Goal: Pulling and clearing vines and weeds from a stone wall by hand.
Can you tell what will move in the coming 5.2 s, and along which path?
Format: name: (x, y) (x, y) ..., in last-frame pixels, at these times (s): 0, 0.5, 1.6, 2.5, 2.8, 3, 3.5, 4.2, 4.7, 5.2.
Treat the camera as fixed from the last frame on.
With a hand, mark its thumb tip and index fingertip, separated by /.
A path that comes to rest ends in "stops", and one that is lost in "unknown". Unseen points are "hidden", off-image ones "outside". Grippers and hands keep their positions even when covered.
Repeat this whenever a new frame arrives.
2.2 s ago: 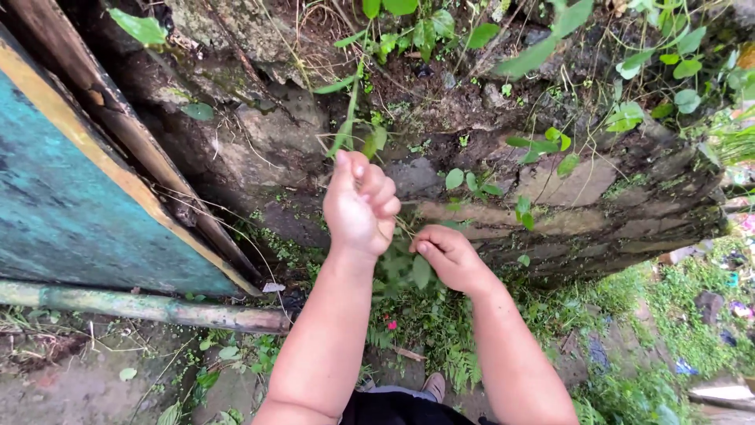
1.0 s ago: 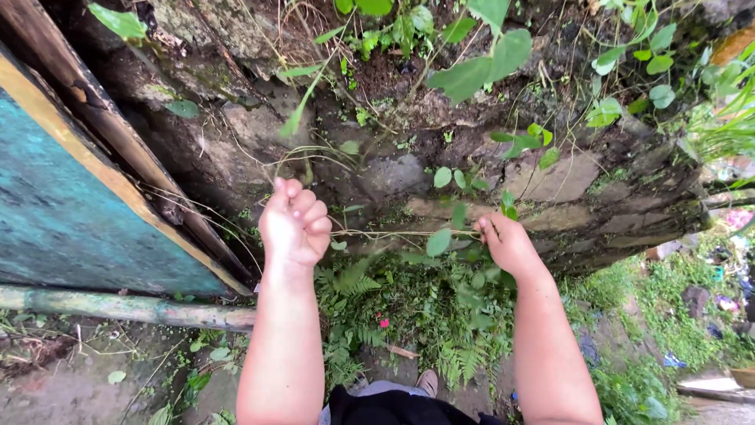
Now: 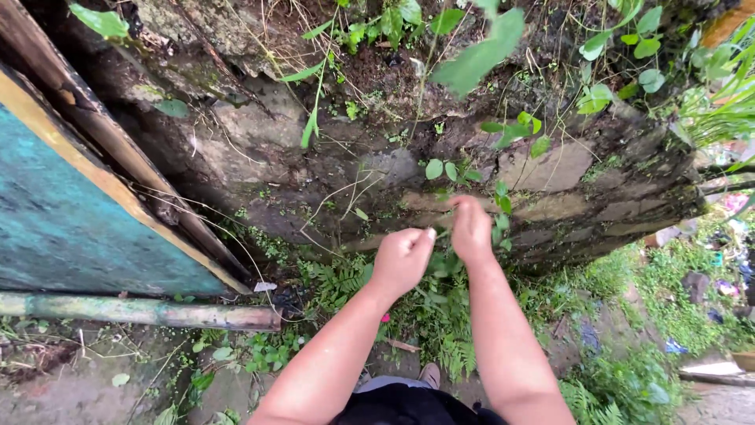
long vine with broad green leaves: (439, 222) (416, 215) (413, 230) (403, 221) (417, 236) (403, 227) (408, 244) (401, 231) (384, 232) (377, 193)
left hand: (434, 235)/(421, 264) (377, 211)/(379, 238) (385, 229)/(386, 246) (381, 236)/(390, 249) (398, 241)/(411, 254) (409, 246)/(412, 264) (392, 243)/(403, 258) (412, 252)/(420, 262) (437, 317)/(429, 320) (321, 280)/(331, 277)
right hand: (459, 204)/(441, 206) (514, 215)/(502, 216) (462, 242)/(447, 241) (507, 244)/(504, 240) (449, 228)/(440, 258) (410, 248)/(412, 225) (432, 246)/(424, 244) (433, 231)/(426, 227) (381, 200)/(382, 182) (393, 217)/(380, 221)

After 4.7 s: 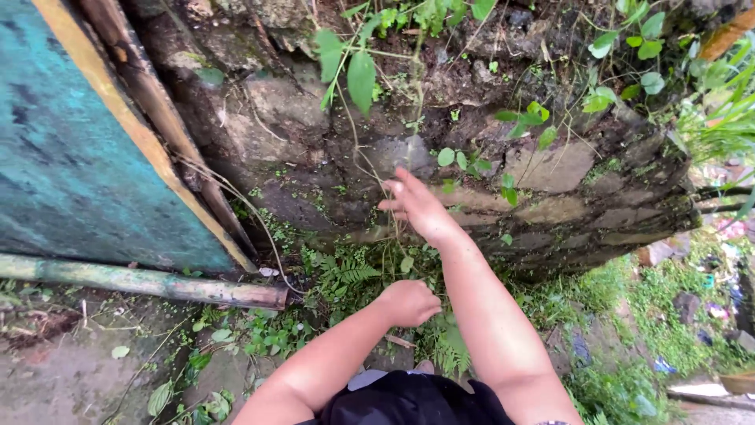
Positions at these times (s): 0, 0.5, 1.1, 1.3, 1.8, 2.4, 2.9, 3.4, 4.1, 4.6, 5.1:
long vine with broad green leaves: (392, 224) (388, 187) (378, 192) (389, 226) (387, 212) (379, 230) (363, 208) (368, 209) (379, 218) (388, 200) (369, 214)
left hand: (439, 308)/(431, 312) (325, 270)/(334, 268) (377, 195)/(396, 198) (374, 200)/(386, 209) (372, 201)/(386, 211) (358, 198)/(371, 209) (365, 214)/(382, 223) (360, 204)/(372, 212) (362, 207)/(376, 214) (389, 207)/(402, 221) (335, 196)/(353, 205)
right hand: (397, 187)/(397, 173) (403, 208)/(391, 212) (405, 237)/(392, 236) (414, 240)/(404, 236) (401, 213)/(392, 215) (416, 234)/(414, 250) (424, 217)/(428, 226) (391, 217)/(373, 240) (415, 219)/(420, 236) (408, 187)/(405, 197) (407, 221)/(415, 225)

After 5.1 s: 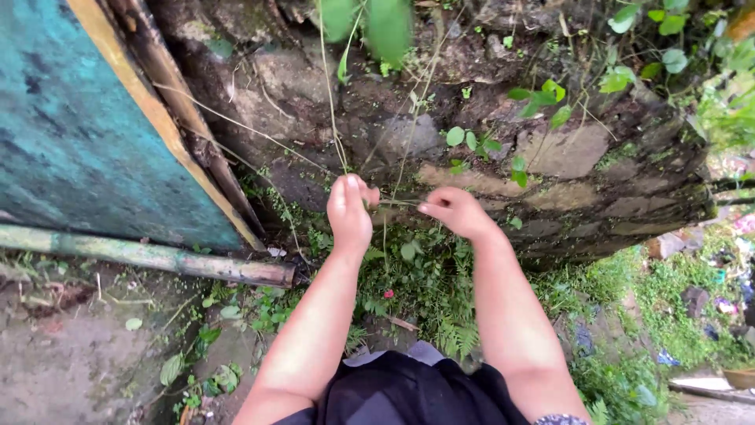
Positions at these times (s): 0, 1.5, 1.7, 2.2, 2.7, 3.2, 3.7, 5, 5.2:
long vine with broad green leaves: (383, 198) (465, 208) (451, 205) (426, 197) (446, 209) (441, 209) (433, 222) (442, 212) (428, 217)
left hand: (349, 179)/(367, 189) (431, 206)/(443, 221) (425, 218)/(435, 229) (376, 202)/(381, 212) (392, 180)/(406, 197) (393, 185)/(407, 197) (366, 175)/(382, 185) (435, 229)/(428, 254) (431, 236)/(423, 260)
right hand: (422, 207)/(430, 211) (480, 222)/(476, 218) (483, 208)/(476, 206) (516, 202)/(515, 189) (427, 225)/(415, 224) (447, 223)/(434, 223) (464, 230)/(455, 234) (435, 218)/(433, 216) (438, 222)/(436, 221)

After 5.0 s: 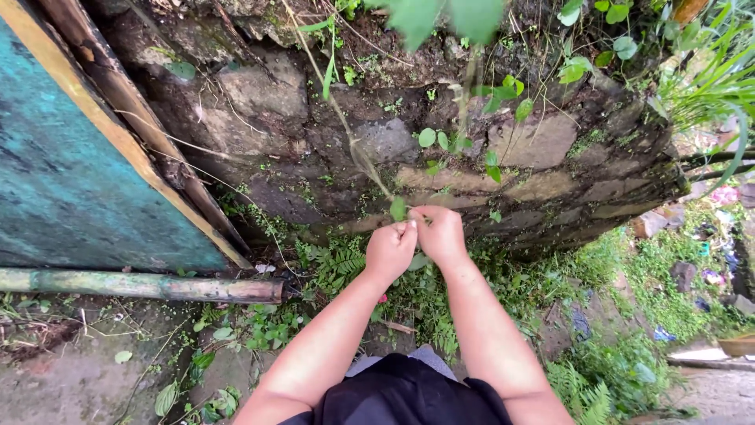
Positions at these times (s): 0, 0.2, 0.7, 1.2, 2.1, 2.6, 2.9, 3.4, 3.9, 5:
long vine with broad green leaves: (399, 209) (388, 215) (333, 213) (462, 97) stops
thin vine with small oval leaves: (442, 139) (442, 139) (442, 139) (442, 139) (467, 135) (461, 116) (463, 147) (477, 168) (475, 172) (464, 136)
left hand: (413, 226)/(409, 251) (410, 233)/(404, 257) (377, 238)/(384, 250) (371, 224)/(330, 204) (473, 105)/(482, 107) (453, 109)/(463, 115) (455, 145)/(463, 147) (473, 169)/(460, 147) (472, 165)/(479, 168) (444, 158)/(456, 162)
right hand: (414, 215)/(412, 213) (418, 218)/(416, 218) (447, 210)/(464, 185) (473, 141)/(504, 127) (464, 151)/(456, 159) (480, 177)/(484, 150) (472, 137)/(456, 125) (478, 167)/(464, 161) (462, 199)/(451, 208) (549, 136)/(566, 119)

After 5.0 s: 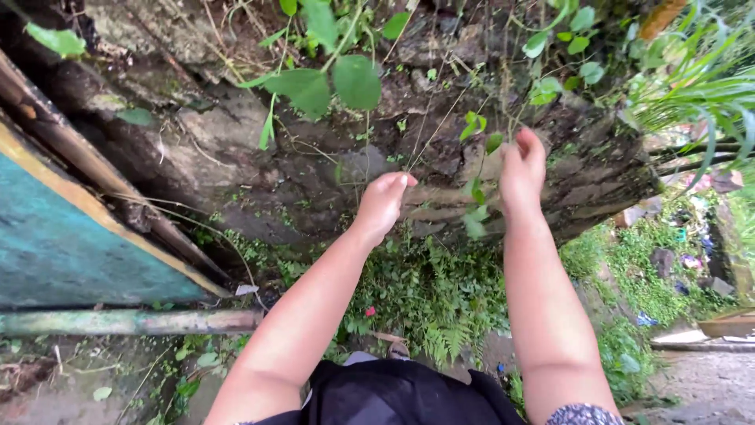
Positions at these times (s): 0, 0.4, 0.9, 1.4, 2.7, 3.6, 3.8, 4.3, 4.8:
thin vine with small oval leaves: (415, 163) (416, 168) (420, 163) (469, 121) (450, 116) (459, 150) (453, 155) (450, 193) (458, 172)
left hand: (402, 181)/(415, 184) (405, 189)/(417, 190) (407, 189)/(419, 188) (390, 176)/(385, 164) (441, 105)/(458, 107) (436, 115)/(450, 117) (437, 143)/(451, 144) (430, 215)/(441, 195) (455, 177)/(456, 174)
right hand: (505, 152)/(521, 134) (455, 110)/(477, 102) (454, 73)/(479, 86) (490, 121)/(467, 121) (445, 127)/(435, 131) (476, 164)/(469, 150) (473, 157)/(460, 131) (455, 197)/(446, 188) (451, 187)/(445, 186)

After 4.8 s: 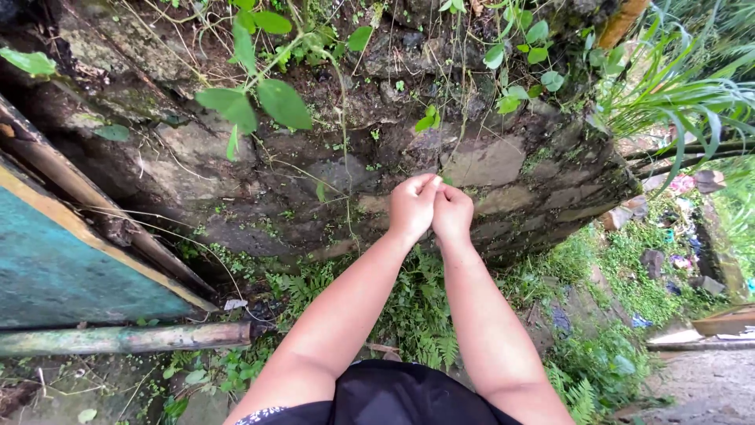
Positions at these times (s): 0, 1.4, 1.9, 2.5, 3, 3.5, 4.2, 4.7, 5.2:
long vine with broad green leaves: (348, 183) (348, 183) (348, 183) (348, 183) (412, 253) (407, 250) (430, 275) (419, 228) (394, 215)
thin vine with small oval leaves: (442, 177) (470, 193) (454, 198) (448, 202) hidden hidden hidden hidden hidden
left hand: (439, 182)/(439, 179) (357, 146)/(345, 125) (459, 220)/(456, 223) (429, 189)/(439, 208) (362, 145)/(368, 139) (363, 152)/(388, 165) (447, 224)/(445, 230) (383, 178)/(395, 194) (281, 116)/(299, 133)
right hand: (435, 192)/(430, 190) (511, 180)/(502, 179) (465, 165)/(455, 162) (467, 206)/(456, 176) (459, 214)/(449, 220) (448, 220)/(438, 220) (455, 209)/(452, 204) (444, 223)/(435, 227) (471, 243)/(461, 248)

